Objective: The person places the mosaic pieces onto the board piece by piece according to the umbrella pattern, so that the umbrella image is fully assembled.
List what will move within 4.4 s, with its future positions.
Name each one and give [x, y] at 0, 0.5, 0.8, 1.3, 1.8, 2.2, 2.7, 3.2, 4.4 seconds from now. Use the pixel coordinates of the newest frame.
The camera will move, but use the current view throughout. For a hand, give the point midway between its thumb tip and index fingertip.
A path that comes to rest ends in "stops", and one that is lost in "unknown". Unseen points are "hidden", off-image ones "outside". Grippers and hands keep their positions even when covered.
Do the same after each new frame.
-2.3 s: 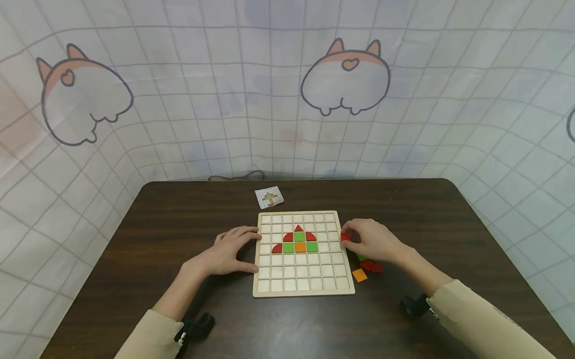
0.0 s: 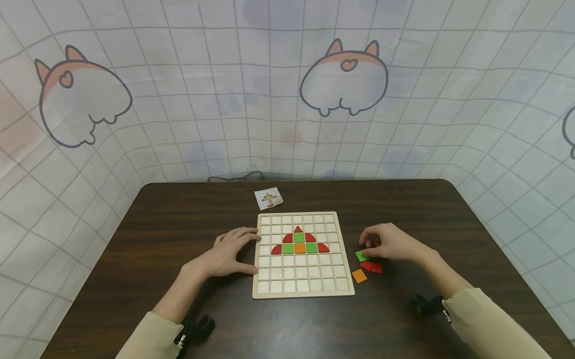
green square tile: [362, 255] [359, 246] [360, 245] [351, 240] [335, 244] [324, 248] [311, 256] [304, 260] [300, 260]
right hand: [358, 247] [357, 243] [357, 244] [351, 239] [334, 243] [324, 245] [311, 254] [304, 258] [329, 254]

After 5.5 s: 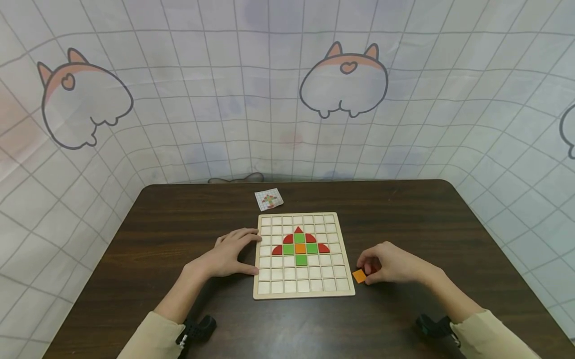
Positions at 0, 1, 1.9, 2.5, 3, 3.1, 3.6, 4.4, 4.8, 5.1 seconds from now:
orange square tile: [359, 276] [357, 273] [333, 270] [313, 268] [305, 269] [303, 269] [298, 264] stops
right hand: [358, 272] [354, 270] [330, 266] [314, 267] [306, 267] [305, 267] [299, 263] [299, 260] [315, 253] [342, 250]

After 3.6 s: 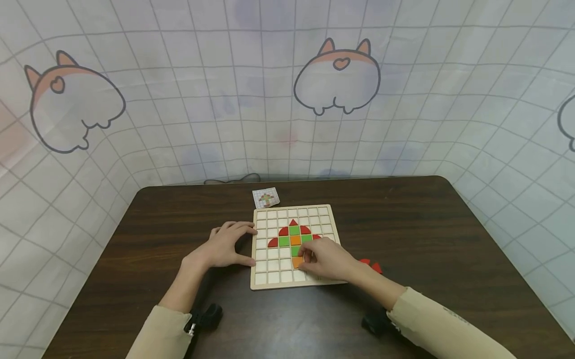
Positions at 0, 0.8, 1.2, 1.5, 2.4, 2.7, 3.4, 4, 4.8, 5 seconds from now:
red quarter-circle tile: [376, 268] [376, 268] [376, 268] [376, 268] [376, 268] [376, 268] [376, 268] [374, 256] stops
right hand: [298, 260] [298, 258] [314, 250] [341, 246] [357, 253] [357, 252] [364, 256] [371, 255] stops

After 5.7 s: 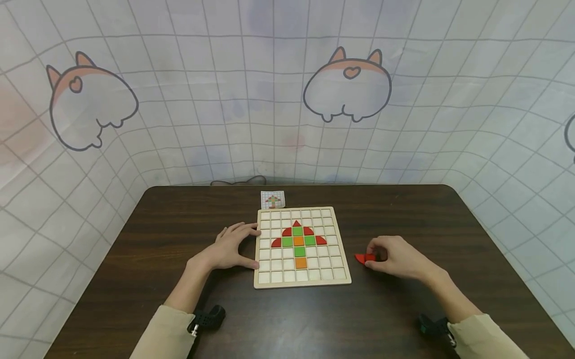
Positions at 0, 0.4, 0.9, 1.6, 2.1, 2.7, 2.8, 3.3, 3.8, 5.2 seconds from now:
red quarter-circle tile: [370, 258] [350, 260] [326, 265] [308, 272] [305, 273] [301, 275] stops
right hand: [363, 257] [344, 260] [322, 265] [305, 271] [303, 271] [303, 270] [304, 269] [329, 257] [356, 257] [349, 256]

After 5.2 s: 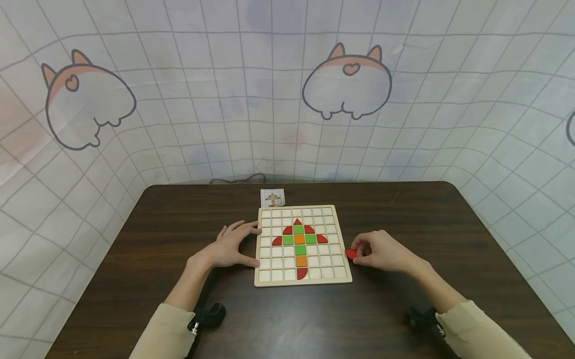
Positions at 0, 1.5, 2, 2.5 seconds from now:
red quarter-circle tile: [351, 254] [298, 271] [292, 272] [291, 274]
right hand: [350, 254] [299, 271] [293, 272] [292, 271]

